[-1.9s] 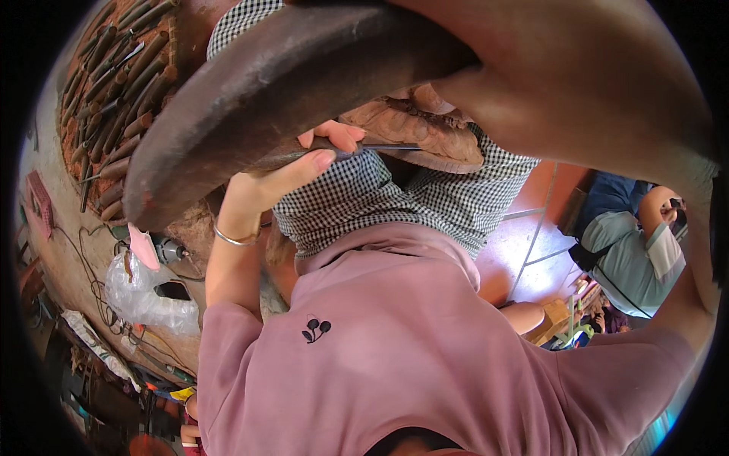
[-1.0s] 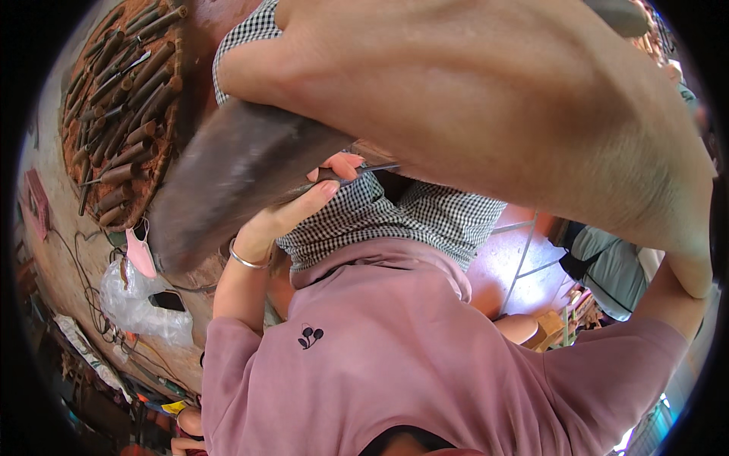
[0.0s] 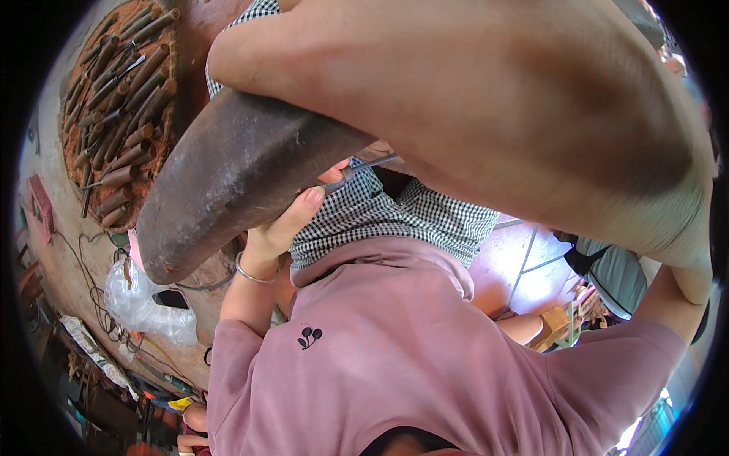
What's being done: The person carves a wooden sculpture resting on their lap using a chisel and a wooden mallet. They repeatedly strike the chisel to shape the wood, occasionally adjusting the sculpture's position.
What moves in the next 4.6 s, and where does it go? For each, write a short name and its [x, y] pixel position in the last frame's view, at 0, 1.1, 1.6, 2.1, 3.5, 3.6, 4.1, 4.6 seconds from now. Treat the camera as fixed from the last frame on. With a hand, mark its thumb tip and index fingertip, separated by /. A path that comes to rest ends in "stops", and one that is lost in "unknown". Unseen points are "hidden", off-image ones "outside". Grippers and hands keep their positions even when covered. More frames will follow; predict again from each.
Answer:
long wooden mallet: [308, 139] [287, 210] [294, 243] [360, 291] [484, 292] [468, 342] [480, 332] [491, 342]
wood-handled chisel: [336, 182] hidden hidden hidden [365, 220] [362, 230] [375, 234] [383, 227]
left hand: [320, 198]/[331, 175] [345, 190]/[344, 177] [368, 209]/[358, 200] [370, 210]/[356, 208] [388, 210]/[370, 211] [388, 213]/[371, 215] [397, 218]/[381, 223] [403, 206]/[391, 214]
right hand: [431, 157]/[369, 134] [447, 172]/[389, 141] [475, 180]/[421, 138] [561, 241]/[551, 181] [570, 250]/[578, 250] [554, 287]/[562, 266] [563, 302]/[559, 262] [556, 290]/[562, 273]

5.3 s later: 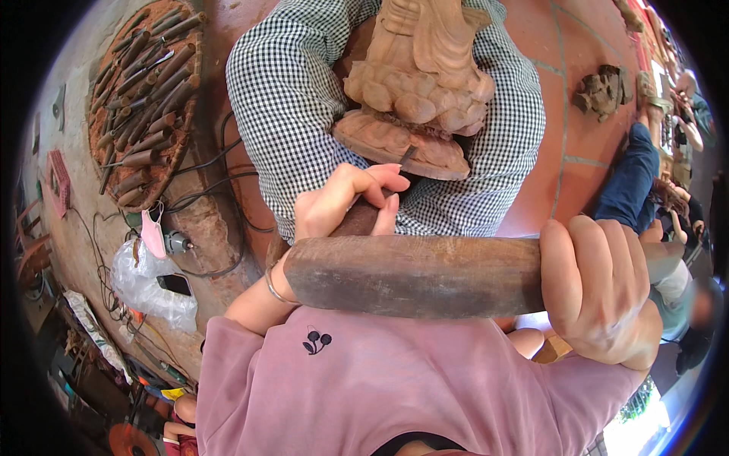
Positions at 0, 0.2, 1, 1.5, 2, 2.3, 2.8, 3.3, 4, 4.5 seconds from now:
long wooden mallet: [478, 277] [479, 306] [492, 286] [496, 275] [483, 317] [484, 319] [490, 273] [525, 247] [488, 220] [481, 233]
wood-handled chisel: [368, 207] [366, 213] [378, 215] [382, 211] [350, 201] [350, 208] [366, 200] [364, 183] [376, 147] [410, 164]
left hand: [390, 193]/[376, 194] [395, 193]/[381, 192] [396, 203]/[383, 207] [398, 196]/[385, 201] [381, 191]/[362, 188] [376, 194]/[354, 198] [389, 189]/[372, 190] [375, 172]/[364, 177] [391, 183]/[370, 177] [410, 211]/[392, 201]
right hand: [544, 279]/[551, 248] [542, 272]/[553, 253] [551, 278]/[555, 239] [550, 283]/[554, 241] [549, 269]/[559, 246] [552, 264]/[558, 246] [546, 277]/[553, 236] [531, 234]/[544, 222] [498, 232]/[512, 202] [488, 240]/[501, 220]

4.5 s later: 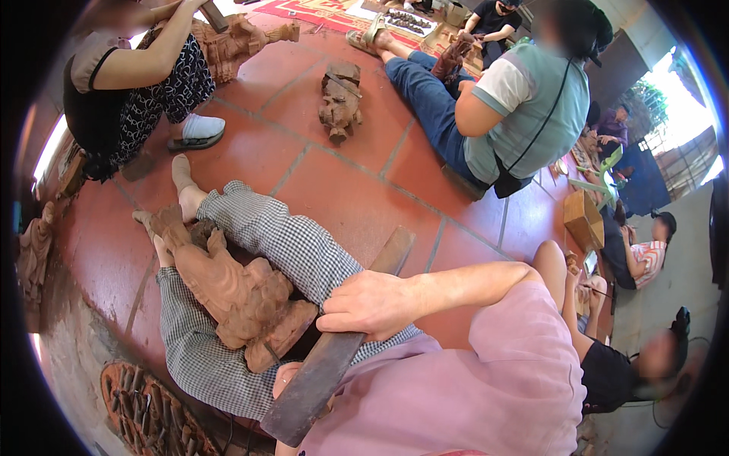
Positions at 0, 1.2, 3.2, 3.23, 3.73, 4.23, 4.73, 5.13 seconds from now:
long wooden mallet: [339, 340] [336, 337] [359, 388] [355, 383] [346, 368] [337, 349] [350, 364] [356, 371]
wood-handled chisel: [275, 357] [274, 362] [286, 391] [286, 391] [295, 386] [290, 380] [288, 383] [288, 376]
left hand: [303, 373]/[291, 378] [317, 388]/[307, 387] [300, 383]/[296, 394] [300, 383]/[296, 393] [314, 377]/[302, 388] [311, 372]/[301, 384] [302, 371]/[295, 383] [304, 366]/[297, 378]
right hand: [356, 331]/[333, 324] [351, 332]/[322, 321] [358, 324]/[308, 325] [358, 323]/[309, 325] [351, 321]/[310, 323] [356, 310]/[311, 310] [354, 311]/[309, 308] [349, 315]/[312, 314]

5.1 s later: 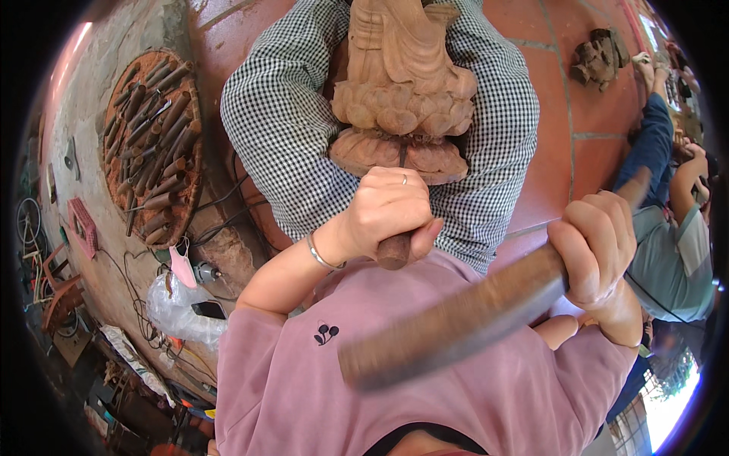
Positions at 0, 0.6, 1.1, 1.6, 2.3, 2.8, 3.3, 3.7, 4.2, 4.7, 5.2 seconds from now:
long wooden mallet: [507, 301] [510, 290] [505, 256] [503, 251] [504, 251] [510, 248] [507, 254] [497, 209] [522, 192] [543, 174] [426, 89]
wood-handled chisel: [398, 214] [381, 221] [384, 214] [386, 212] [391, 212] [399, 212] [403, 214] [396, 283] [423, 238] [341, 168] [341, 159]
left hand: [427, 223]/[407, 228] [415, 228]/[395, 232] [416, 231]/[396, 233] [414, 231]/[396, 233] [419, 229]/[402, 230] [431, 226]/[412, 229] [435, 220]/[413, 227] [423, 237]/[416, 222] [419, 229]/[443, 190] [331, 157]/[337, 158] [352, 167]/[347, 163]
right hand: [546, 242]/[558, 218] [548, 236]/[564, 206] [552, 245]/[556, 209] [548, 243]/[549, 207] [546, 243]/[546, 207] [543, 228]/[546, 202] [536, 226]/[542, 204] [499, 227]/[505, 210] [503, 212]/[510, 189] [522, 194]/[524, 175] [497, 123]/[464, 68]

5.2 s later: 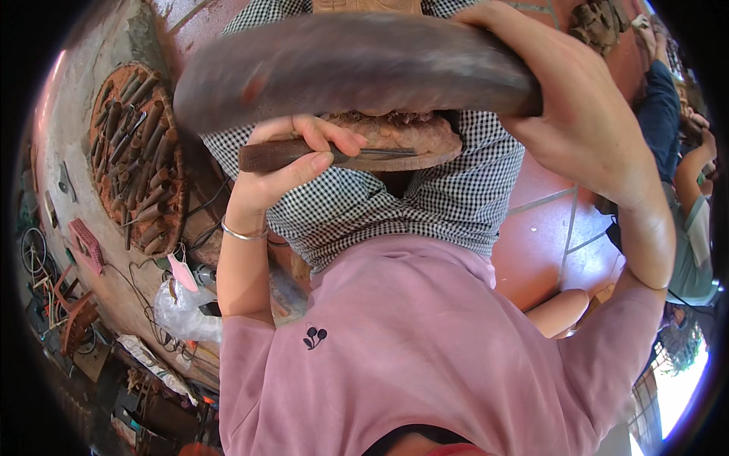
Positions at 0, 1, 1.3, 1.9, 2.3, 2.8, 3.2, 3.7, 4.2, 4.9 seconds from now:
long wooden mallet: [399, 63] [421, 155] [431, 157] [413, 166] [420, 196] [435, 235] [510, 283] [484, 290] [483, 284] [485, 283]
wood-handled chisel: [313, 153] hidden hidden hidden hidden hidden [353, 222] [348, 207] [357, 210] [362, 213]
left hand: [327, 160]/[321, 156] [348, 198]/[344, 175] [362, 212]/[358, 184] [350, 191]/[352, 169] [370, 190]/[367, 174] [366, 193]/[355, 186] [375, 213]/[360, 210] [376, 201]/[367, 199] [387, 202]/[377, 201] [386, 199]/[376, 201]
right hand: [491, 97]/[443, 33] [433, 76]/[374, 28] [468, 121]/[411, 71] [442, 104]/[378, 57] [448, 114]/[387, 64] [505, 201]/[439, 170] [555, 253]/[554, 214] [550, 272]/[546, 229] [547, 276]/[550, 240] [559, 289]/[554, 230]

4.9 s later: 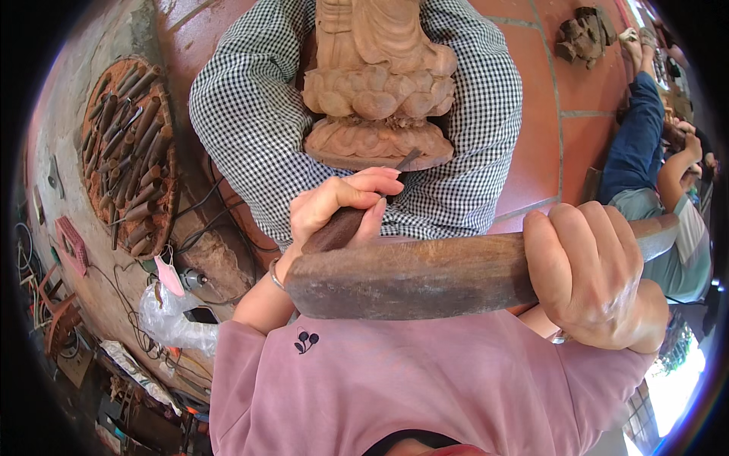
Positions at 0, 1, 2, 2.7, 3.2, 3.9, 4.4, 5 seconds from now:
long wooden mallet: [478, 274] [480, 280] [498, 297] [492, 307] [504, 291] [504, 290] [508, 276] [505, 291]
wood-handled chisel: [357, 212] [351, 215] [382, 229] [368, 227] [380, 232] [393, 232] [401, 224] [402, 241]
left hand: [380, 199]/[371, 200] [379, 191]/[364, 194] [407, 203]/[395, 207] [397, 202]/[386, 208] [405, 206]/[393, 214] [415, 210]/[401, 218] [426, 214]/[414, 215] [448, 262]/[427, 252]
right hand: [548, 277]/[541, 219] [543, 255]/[543, 223] [548, 252]/[552, 232] [546, 261]/[552, 227] [552, 249]/[556, 240] [557, 263]/[556, 233] [551, 255]/[554, 224] [542, 245]/[557, 220]

